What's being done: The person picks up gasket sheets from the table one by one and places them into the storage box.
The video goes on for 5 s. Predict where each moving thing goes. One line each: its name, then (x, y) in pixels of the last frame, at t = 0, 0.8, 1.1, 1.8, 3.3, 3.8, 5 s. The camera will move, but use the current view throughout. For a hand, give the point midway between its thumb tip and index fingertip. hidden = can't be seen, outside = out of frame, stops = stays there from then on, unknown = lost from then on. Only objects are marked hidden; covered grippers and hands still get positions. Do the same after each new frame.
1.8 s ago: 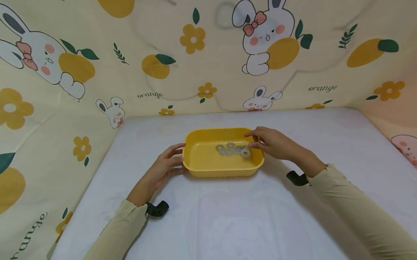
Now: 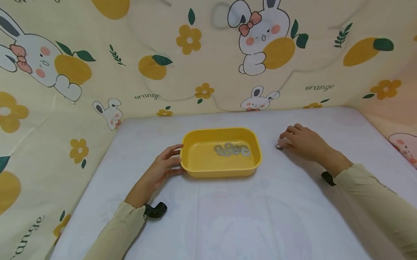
round silver metal gasket: (280, 147) (280, 146) (279, 147) (278, 149) (276, 148) (275, 141) (250, 136)
right hand: (284, 144) (281, 148) (282, 149) (279, 150) (279, 150) (278, 144) (252, 138)

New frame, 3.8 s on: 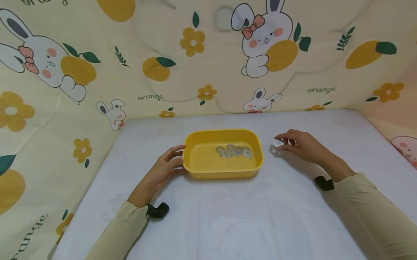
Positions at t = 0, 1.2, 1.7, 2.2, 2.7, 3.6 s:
round silver metal gasket: (278, 143) (252, 137) (235, 141) (219, 148) (215, 147) (211, 155)
right hand: (280, 145) (255, 140) (239, 144) (222, 151) (217, 148) (225, 144)

